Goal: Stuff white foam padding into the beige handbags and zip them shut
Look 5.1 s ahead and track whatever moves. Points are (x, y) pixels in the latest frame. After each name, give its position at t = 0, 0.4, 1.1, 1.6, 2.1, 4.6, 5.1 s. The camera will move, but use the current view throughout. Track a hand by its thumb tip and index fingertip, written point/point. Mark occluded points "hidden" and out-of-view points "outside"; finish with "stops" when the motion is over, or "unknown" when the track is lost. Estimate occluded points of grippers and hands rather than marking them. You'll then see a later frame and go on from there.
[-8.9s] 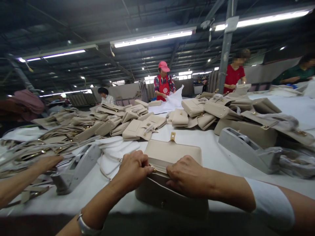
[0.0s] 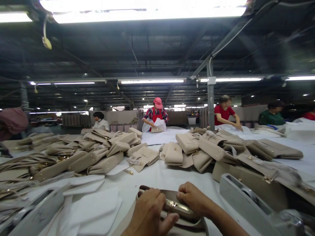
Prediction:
beige handbag with gold clasp: (173, 212) (169, 210) (163, 209) (156, 206) (159, 204) hidden hidden
white foam padding sheet: (94, 205) (94, 205) (94, 205) (94, 205) (94, 205) (107, 172) (134, 207)
left hand: (171, 215)/(165, 208) (168, 207)/(167, 210) (143, 191)/(136, 194) (144, 189)/(139, 192) (145, 190)/(143, 193) (97, 183)/(100, 181) (129, 193)/(132, 184)
right hand: (179, 197)/(183, 202) (180, 200)/(183, 204) (183, 191)/(180, 192) (170, 215)/(163, 200) (170, 205)/(165, 196) unknown

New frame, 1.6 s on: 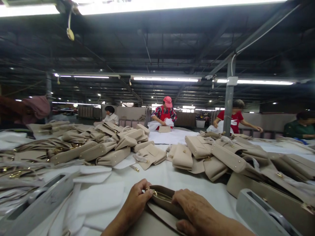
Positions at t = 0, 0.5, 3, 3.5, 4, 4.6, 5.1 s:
beige handbag with gold clasp: (165, 213) (167, 211) hidden hidden outside outside outside
white foam padding sheet: (101, 197) (101, 197) (116, 167) (146, 215) outside outside outside
left hand: (153, 191)/(147, 194) (153, 193)/(151, 195) (106, 176)/(108, 175) (141, 197)/(142, 185) outside/(144, 190) outside outside
right hand: (183, 228)/(174, 208) (181, 215)/(175, 203) unknown

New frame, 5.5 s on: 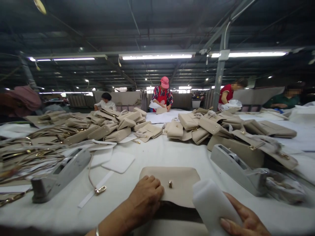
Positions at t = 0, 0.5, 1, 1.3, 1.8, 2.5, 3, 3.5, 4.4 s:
beige handbag with gold clasp: (171, 197) (173, 186) (168, 172) (164, 168) (162, 160) (163, 166) (164, 167) (166, 165) (168, 166)
white foam padding sheet: (201, 191) (218, 176) (179, 156) (171, 150) (163, 160) (161, 160) (165, 159) (169, 159) hidden
left hand: (160, 202)/(161, 196) (163, 170)/(157, 172) (160, 162)/(157, 161) (156, 163)/(158, 161) (157, 157)/(156, 157) (155, 155)/(155, 157) (157, 156)/(159, 157) (155, 157)/(160, 157) (160, 157)/(161, 158)

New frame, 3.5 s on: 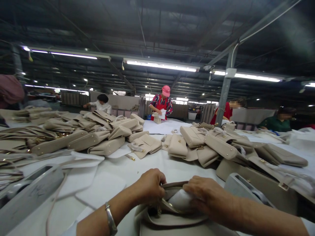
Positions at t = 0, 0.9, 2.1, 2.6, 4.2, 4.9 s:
beige handbag with gold clasp: (177, 213) (179, 215) (184, 212) (195, 227) (198, 229) (188, 219)
white foam padding sheet: (180, 200) hidden (181, 193) (181, 192) (172, 204) (171, 198)
left hand: (159, 194)/(165, 193) (165, 196)/(166, 194) (163, 190)/(165, 192) (166, 192)/(167, 195) (161, 208)/(161, 216) (158, 197)/(156, 205)
right hand: (197, 201)/(188, 197) (186, 203)/(184, 204) (189, 201)/(193, 205) (180, 197)/(187, 200) (184, 211)/(180, 213) (187, 223)/(182, 214)

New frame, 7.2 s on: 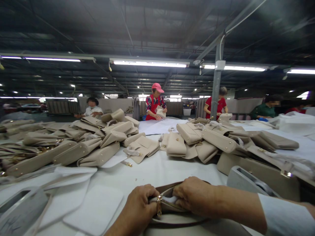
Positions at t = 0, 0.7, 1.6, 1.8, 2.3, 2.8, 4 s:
beige handbag with gold clasp: (183, 213) (187, 204) (198, 205) (197, 207) (193, 205) (192, 202) (189, 197)
white foam padding sheet: (170, 199) (178, 189) (203, 188) hidden hidden hidden hidden
left hand: (156, 205)/(160, 206) (162, 189)/(161, 197) (201, 187)/(195, 199) (203, 189)/(198, 199) (196, 191)/(197, 194) (198, 183)/(197, 187) (194, 184)/(193, 181)
right hand: (179, 203)/(180, 203) (186, 180)/(182, 181) unknown

